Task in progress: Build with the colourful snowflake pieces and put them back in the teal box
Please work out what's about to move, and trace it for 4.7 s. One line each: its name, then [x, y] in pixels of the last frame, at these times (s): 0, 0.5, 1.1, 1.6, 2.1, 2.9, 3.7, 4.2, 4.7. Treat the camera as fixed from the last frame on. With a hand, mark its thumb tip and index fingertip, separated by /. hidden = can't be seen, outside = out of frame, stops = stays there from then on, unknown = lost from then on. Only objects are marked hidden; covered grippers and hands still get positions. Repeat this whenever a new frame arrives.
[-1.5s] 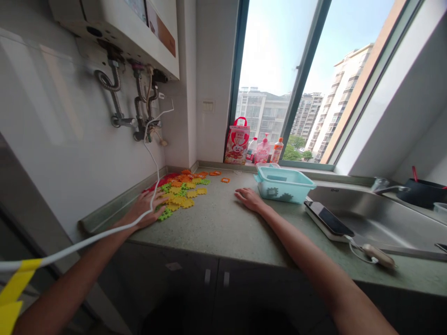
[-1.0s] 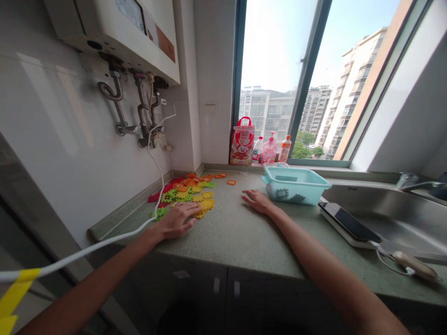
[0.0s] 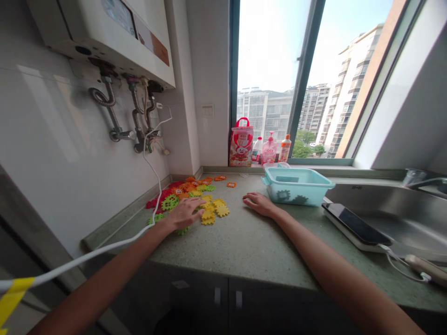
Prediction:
stack of yellow snowflake pieces: [221, 208] [221, 208] [221, 208] [223, 210] [224, 212] [237, 207] [240, 205] [234, 191] [231, 199]
yellow snowflake piece: [207, 220] [207, 220] [207, 220] [207, 220] [213, 222] stops
yellow snowflake piece: hidden hidden hidden [177, 211] [177, 211] [177, 211] [190, 205] [191, 207] [201, 198]
left hand: [203, 208]/[206, 201] [204, 191]/[209, 190] [210, 199]/[214, 194] [204, 213]/[202, 207] [195, 200]/[201, 196] [189, 200]/[189, 199] [187, 213]/[189, 204] [190, 215]/[190, 207] [201, 202]/[203, 194]
right hand: [245, 201]/[243, 200] [244, 201]/[243, 199] [227, 214]/[223, 202] [220, 225]/[214, 210] [225, 220]/[220, 214] [246, 209]/[241, 210] [246, 209]/[246, 206] [238, 196]/[236, 192] [234, 203]/[235, 200]

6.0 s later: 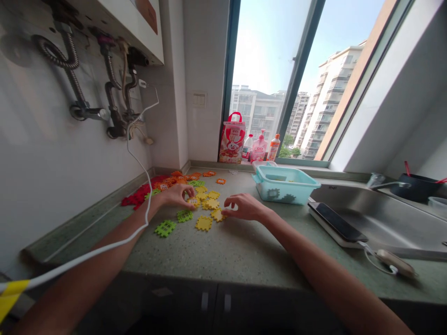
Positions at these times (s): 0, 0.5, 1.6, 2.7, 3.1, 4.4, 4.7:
stack of yellow snowflake pieces: [225, 211] [223, 213] [216, 209] [238, 202] [246, 199] [244, 197] [223, 193]
yellow snowflake piece: [204, 223] [204, 223] [204, 223] [204, 223] [204, 223] [211, 218] [204, 213]
yellow snowflake piece: [193, 200] [201, 187] [204, 200] [204, 201] [214, 208] hidden hidden
left hand: [193, 208]/[192, 199] [202, 193]/[202, 185] [203, 206]/[202, 197] [204, 208]/[204, 199] [213, 218]/[216, 198] [213, 215]/[218, 204] [212, 215]/[215, 191]
right hand: [224, 211]/[226, 208] [227, 220]/[222, 215] [221, 212]/[217, 208] [229, 202]/[226, 196] [217, 216]/[214, 208] [243, 201]/[244, 199] [224, 201]/[224, 196]

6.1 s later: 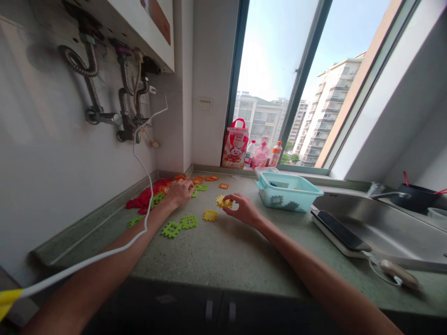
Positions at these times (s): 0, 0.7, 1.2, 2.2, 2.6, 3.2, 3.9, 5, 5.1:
stack of yellow snowflake pieces: [223, 202] [210, 215] [262, 175] hidden hidden hidden hidden hidden hidden
bunch of green snowflake pieces: hidden [196, 194] [196, 194] [200, 197] [216, 208] [220, 210] [227, 208] [230, 206] [236, 201]
left hand: [195, 188]/[193, 190] [190, 191]/[192, 189] [195, 188]/[195, 186] [203, 204]/[202, 193] [214, 220]/[219, 200] [209, 209]/[206, 194] [211, 204]/[209, 188] [191, 191]/[194, 191] [192, 193]/[192, 192]
right hand: [225, 207]/[224, 202] [210, 223]/[207, 214] [263, 183]/[264, 176] [230, 206]/[228, 203] [224, 215]/[221, 201] [226, 207]/[226, 202] [227, 213]/[225, 207] [232, 210]/[230, 204] [238, 204]/[235, 199]

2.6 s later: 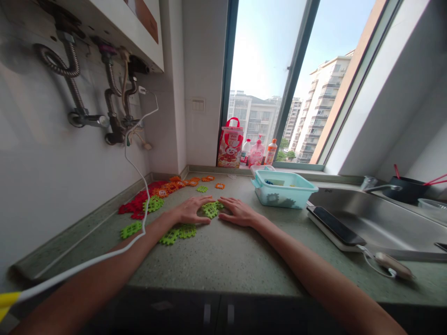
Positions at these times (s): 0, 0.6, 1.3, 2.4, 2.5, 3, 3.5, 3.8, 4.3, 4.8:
bunch of green snowflake pieces: [212, 209] [216, 211] [223, 209] [227, 206] [232, 201] hidden hidden hidden hidden hidden
bunch of green snowflake pieces: hidden hidden hidden [199, 209] [199, 209] [199, 209] [199, 209] [222, 209] stops
orange snowflake piece: hidden hidden hidden [201, 199] [201, 199] [201, 199] [201, 199] [212, 200] [218, 199] [218, 199]
left hand: [210, 222]/[215, 201] [205, 211]/[202, 195] [207, 205]/[205, 189] [186, 193]/[189, 192] [188, 195]/[187, 194] [189, 200]/[184, 196] [185, 211]/[185, 205] [193, 215]/[192, 207] [195, 214]/[197, 205] [203, 214]/[206, 204]
right hand: [220, 216]/[217, 202] [222, 208]/[222, 203] [223, 214]/[221, 208] [228, 210]/[227, 205] [234, 204]/[231, 199] [272, 176]/[275, 171] [219, 215]/[211, 205] [220, 216]/[217, 213] [230, 216]/[222, 213] [225, 215]/[222, 214]

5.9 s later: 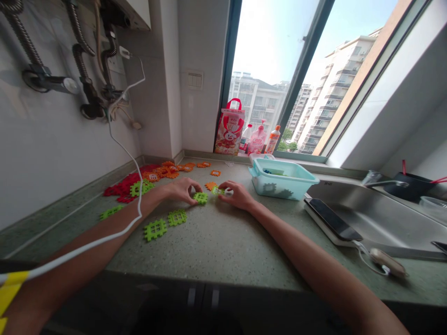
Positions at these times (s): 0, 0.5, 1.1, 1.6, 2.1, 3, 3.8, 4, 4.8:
green snowflake piece: [111, 212] [111, 212] [111, 212] [111, 212] [111, 212] [111, 212] [111, 212] [111, 212] [110, 223]
bunch of green snowflake pieces: [218, 191] [192, 196] [201, 205] [209, 210] [281, 160] hidden hidden hidden hidden
bunch of green snowflake pieces: [140, 188] [140, 188] [140, 190] [163, 194] [201, 202] [204, 199] [213, 198] stops
red snowflake piece: hidden hidden [127, 199] [149, 203] [187, 206] stops
left hand: [197, 205]/[201, 195] [199, 206]/[206, 188] [142, 196]/[142, 187] [166, 200]/[166, 190] [202, 197]/[204, 190] [193, 193]/[196, 193] [202, 201]/[202, 195] [203, 202]/[204, 195] [172, 185]/[173, 185]
right hand: [218, 198]/[217, 192] [206, 203]/[206, 198] [208, 209]/[207, 201] [215, 212]/[210, 205] [276, 167]/[279, 161] [213, 209]/[207, 200] [227, 202]/[218, 192] [226, 206]/[218, 199] [213, 205]/[211, 198]

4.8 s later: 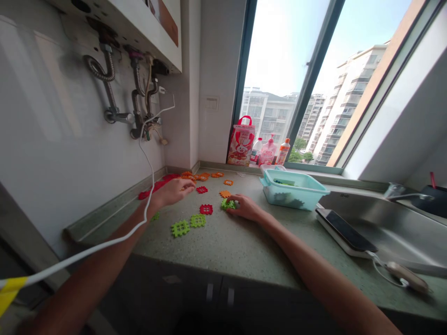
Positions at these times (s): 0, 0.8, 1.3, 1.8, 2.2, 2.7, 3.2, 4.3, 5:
green snowflake piece: [180, 228] [204, 236] [230, 213] [229, 214] [229, 214] [229, 214] [233, 214] [233, 206] [233, 206]
green snowflake piece: [198, 221] [217, 224] [245, 217] [244, 209] [240, 203] [237, 213] hidden hidden hidden
green snowflake piece: [154, 216] [209, 210] [236, 207] [226, 201] [226, 201] [226, 203] [227, 205] hidden hidden
bunch of green snowflake pieces: [228, 204] [307, 174] hidden hidden hidden hidden hidden hidden hidden
left hand: [195, 190]/[195, 191] [214, 250]/[222, 226] [237, 224]/[241, 202] [218, 208]/[222, 197] [220, 206]/[221, 199] [220, 208]/[223, 201] [220, 209]/[222, 203] [226, 213]/[226, 206] [229, 215]/[228, 207]
right hand: [228, 210]/[227, 204] [302, 175]/[307, 171] [246, 207]/[245, 202] [246, 216]/[242, 202] [242, 210]/[242, 203] [229, 222]/[236, 214] [237, 219]/[238, 214] [237, 208]/[239, 203] [234, 212]/[236, 206]

